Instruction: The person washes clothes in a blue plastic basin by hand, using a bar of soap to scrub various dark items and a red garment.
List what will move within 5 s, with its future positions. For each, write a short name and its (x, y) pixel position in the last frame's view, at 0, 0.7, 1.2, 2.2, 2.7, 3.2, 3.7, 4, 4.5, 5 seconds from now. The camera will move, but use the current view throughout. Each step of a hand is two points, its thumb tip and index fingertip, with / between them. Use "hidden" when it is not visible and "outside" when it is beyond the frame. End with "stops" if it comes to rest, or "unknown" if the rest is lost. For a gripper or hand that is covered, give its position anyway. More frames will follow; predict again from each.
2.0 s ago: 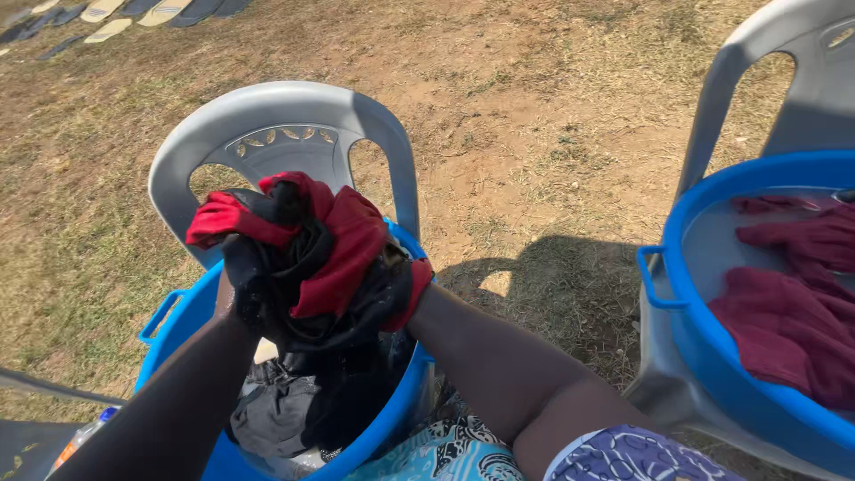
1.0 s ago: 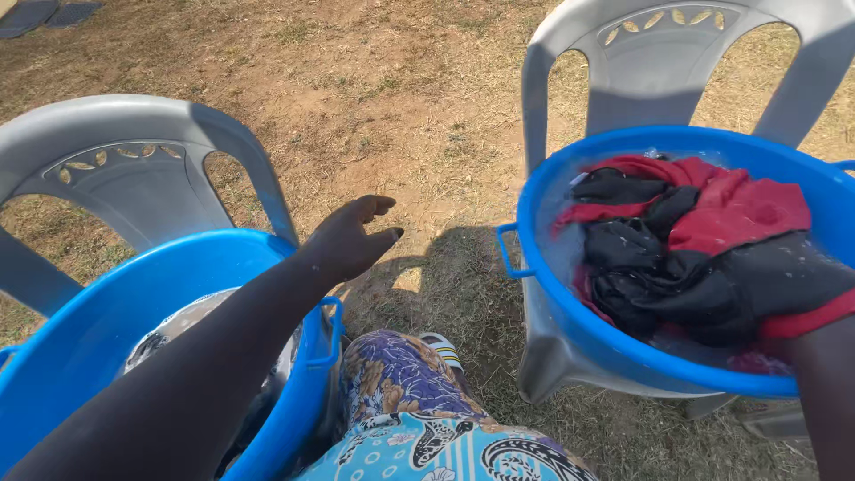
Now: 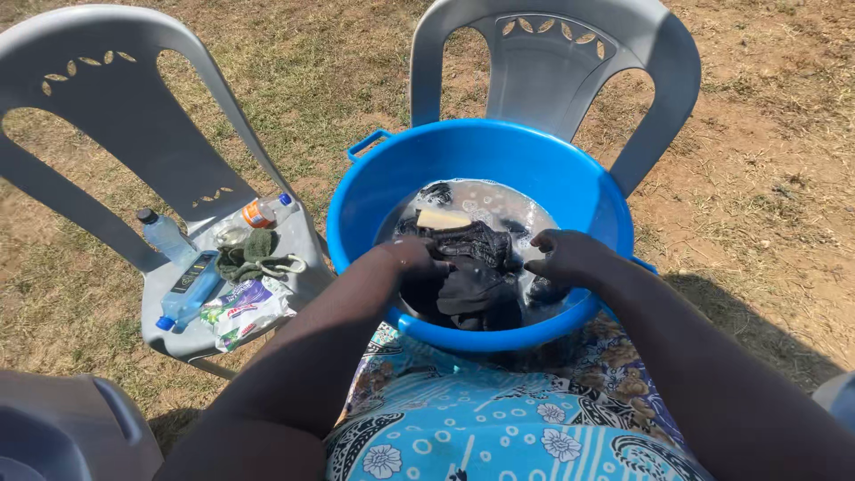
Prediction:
cream bar of soap: (442, 219) (456, 232) (416, 176) (397, 152) (407, 157) (405, 160) (406, 157) stops
black garment with white label: (468, 247) (468, 247) (468, 247) (413, 248) (418, 225) (428, 219) (428, 219) (438, 216) (494, 184) (426, 218)
dark charcoal garment: (474, 291) (453, 300) (441, 263) (449, 212) (429, 198) (479, 202) (434, 184) (425, 178) stops
left hand: (449, 270)/(438, 253) (450, 241)/(453, 222) (422, 199)/(416, 177) (401, 173)/(394, 148) (408, 178)/(402, 152) (407, 182)/(402, 157) (403, 179)/(399, 154) (407, 178)/(404, 154) stops
right hand: (526, 268)/(536, 241) (463, 304)/(458, 282) (456, 279)/(442, 246) (446, 316)/(426, 285) (451, 211)/(447, 190) (552, 160)/(560, 147) (505, 168)/(512, 143) (453, 231)/(460, 214) (586, 123)/(591, 128) (451, 218)/(445, 202)

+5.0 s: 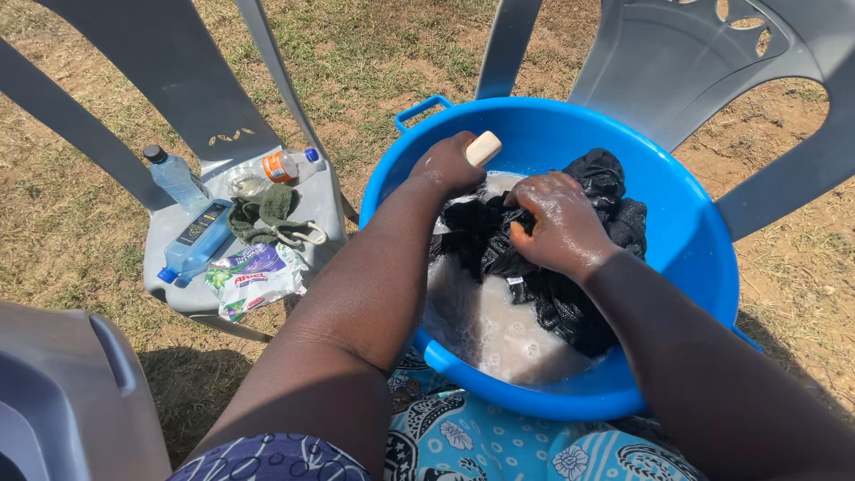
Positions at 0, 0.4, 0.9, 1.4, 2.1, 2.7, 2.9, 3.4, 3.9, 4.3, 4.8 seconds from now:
cream bar of soap: (482, 148) (483, 158) (487, 162) (489, 185) (490, 236) (604, 288) (578, 245) hidden hidden hidden (615, 326)
black garment with white label: (501, 240) (484, 229) (575, 200) (514, 254) (562, 116) (614, 304) (587, 315) (583, 292) (571, 269) (552, 263) (598, 271)
left hand: (477, 176)/(476, 142) (478, 185)/(479, 152) (484, 188)/(486, 156) (485, 211)/(481, 172) (464, 168)/(495, 184) (583, 274)/(562, 203) (565, 244)/(536, 196) (543, 234)/(549, 216) (468, 173)/(472, 160) (426, 173)/(418, 165) (552, 257)/(551, 239)
right hand: (522, 236)/(518, 215) (496, 263)/(494, 254) (677, 155)/(684, 155) (529, 268)/(529, 221) (616, 80)/(617, 29) (568, 237)/(538, 245) (562, 257)/(528, 257) (652, 249)/(598, 229) (646, 256)/(626, 229) (626, 239)/(621, 240) (649, 232)/(648, 208)

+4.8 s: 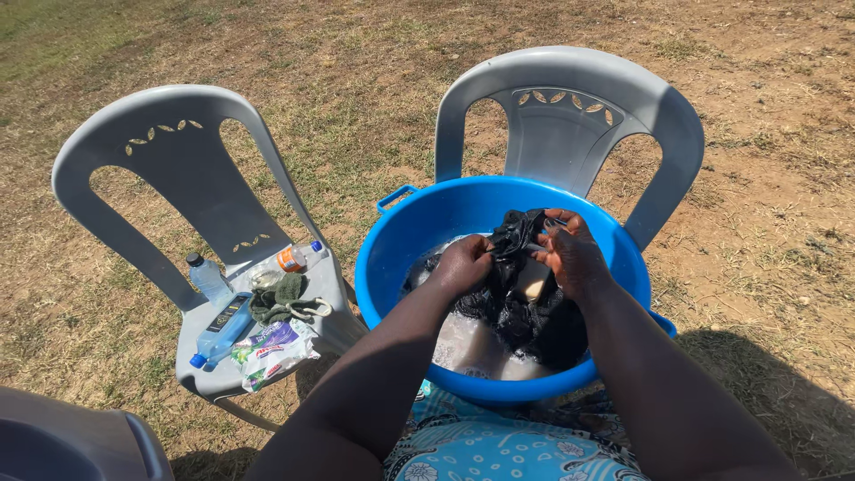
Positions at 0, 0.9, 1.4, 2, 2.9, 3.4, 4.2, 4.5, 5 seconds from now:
black garment with white label: (510, 254) (498, 270) (507, 259) (520, 257) (496, 267) (490, 278) (477, 269) (480, 291) (470, 280)
left hand: (494, 260)/(493, 249) (459, 247)/(463, 240) (451, 253)/(448, 241) (514, 255)/(508, 242) (481, 226)/(484, 233) (560, 307)/(560, 276) (541, 284)/(534, 264) (480, 239)/(480, 248) (523, 292)/(533, 263)
right hand: (542, 225)/(545, 213) (554, 234)/(549, 228) (579, 218)/(581, 218) (549, 222)/(539, 217) (512, 238)/(493, 237) (511, 229)/(495, 229) (506, 217)/(487, 217) (492, 251)/(477, 246) (501, 234)/(484, 246)

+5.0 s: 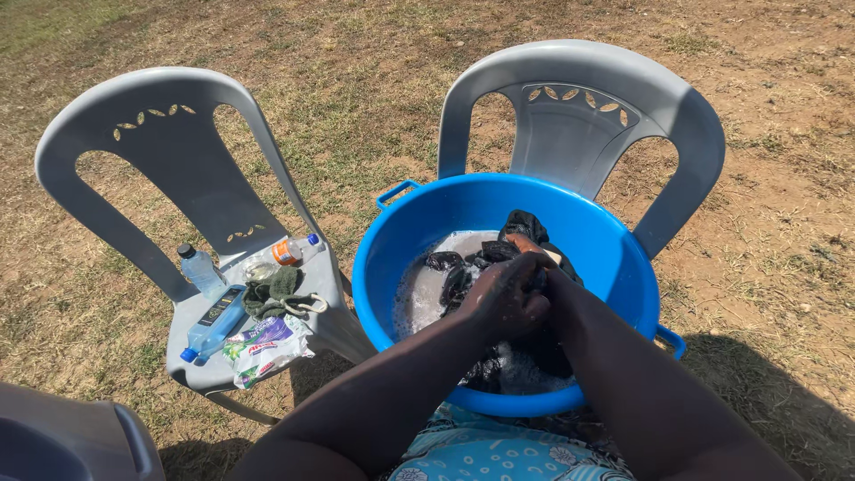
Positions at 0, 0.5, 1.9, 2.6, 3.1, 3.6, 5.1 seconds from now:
black garment with white label: (474, 281) (502, 286) (502, 287) (478, 283) (501, 297) (474, 292) (472, 297)
left hand: (531, 297)/(542, 268) (490, 241)/(485, 243) (509, 235)/(504, 248) (548, 266)/(534, 270) (522, 236)/(513, 248) (568, 286)/(566, 277) (461, 228)/(470, 216)
right hand: (508, 234)/(490, 245) (529, 227)/(506, 232) (524, 219)/(498, 230) (526, 227)/(508, 237) (522, 230)/(504, 239) (486, 241)/(466, 265) (477, 271)/(466, 262)

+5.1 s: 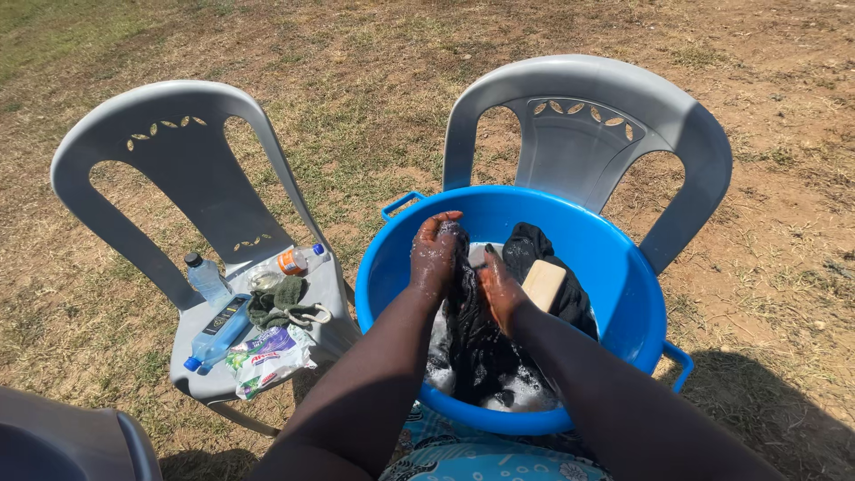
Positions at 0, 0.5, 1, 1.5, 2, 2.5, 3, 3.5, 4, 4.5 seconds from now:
black garment with white label: (470, 307) (482, 303) (493, 321) (507, 323) (475, 296) (487, 312) (472, 292) (456, 310) (453, 305) (524, 249)
left hand: (461, 238)/(469, 226) (477, 238)/(485, 253) (523, 295)/(523, 260) (515, 272)/(512, 272) (482, 255)/(472, 222) (492, 250)/(473, 257) (454, 222)/(442, 227) (439, 230)/(425, 221) (469, 237)/(456, 233) (487, 289)/(482, 237)
right hand: (476, 281)/(465, 271) (494, 267)/(480, 257) (509, 253)/(492, 264) (509, 252)/(497, 250) (482, 269)/(478, 254) (499, 242)/(493, 244) (516, 220)/(510, 232) (464, 352)/(465, 344) (456, 282)/(452, 267) (583, 199)/(579, 190)

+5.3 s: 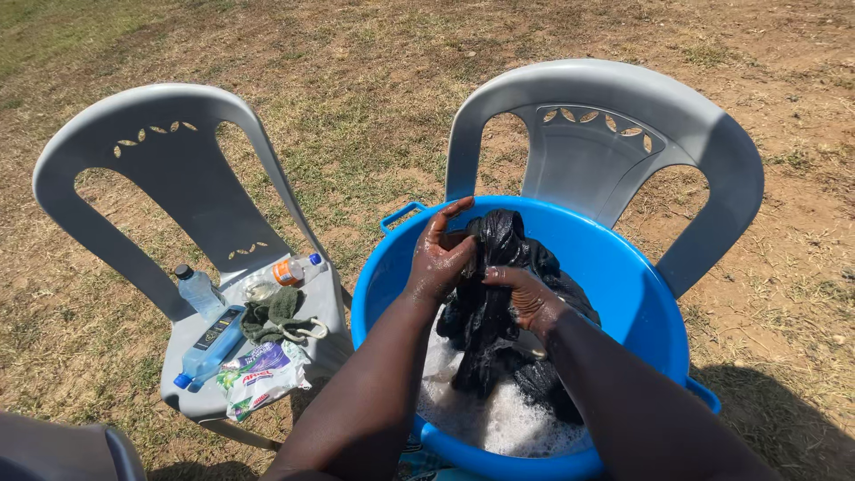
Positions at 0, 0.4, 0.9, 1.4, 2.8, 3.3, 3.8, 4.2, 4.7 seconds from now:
black garment with white label: (488, 287) (484, 307) (501, 291) (522, 258) (463, 242) (693, 262) outside hidden hidden
left hand: (471, 236)/(461, 201) (484, 250)/(487, 223) (519, 280)/(490, 227) (518, 301)/(520, 277) (491, 271)/(475, 251) (636, 296)/(643, 254) outside (772, 437)/(808, 408) (541, 316)/(536, 269)
right hand: (488, 277)/(475, 276) (471, 293)/(458, 295) (488, 258)/(478, 256) (520, 246)/(514, 246) (482, 277)/(486, 280) (696, 262)/(681, 246) outside outside (538, 326)/(551, 289)

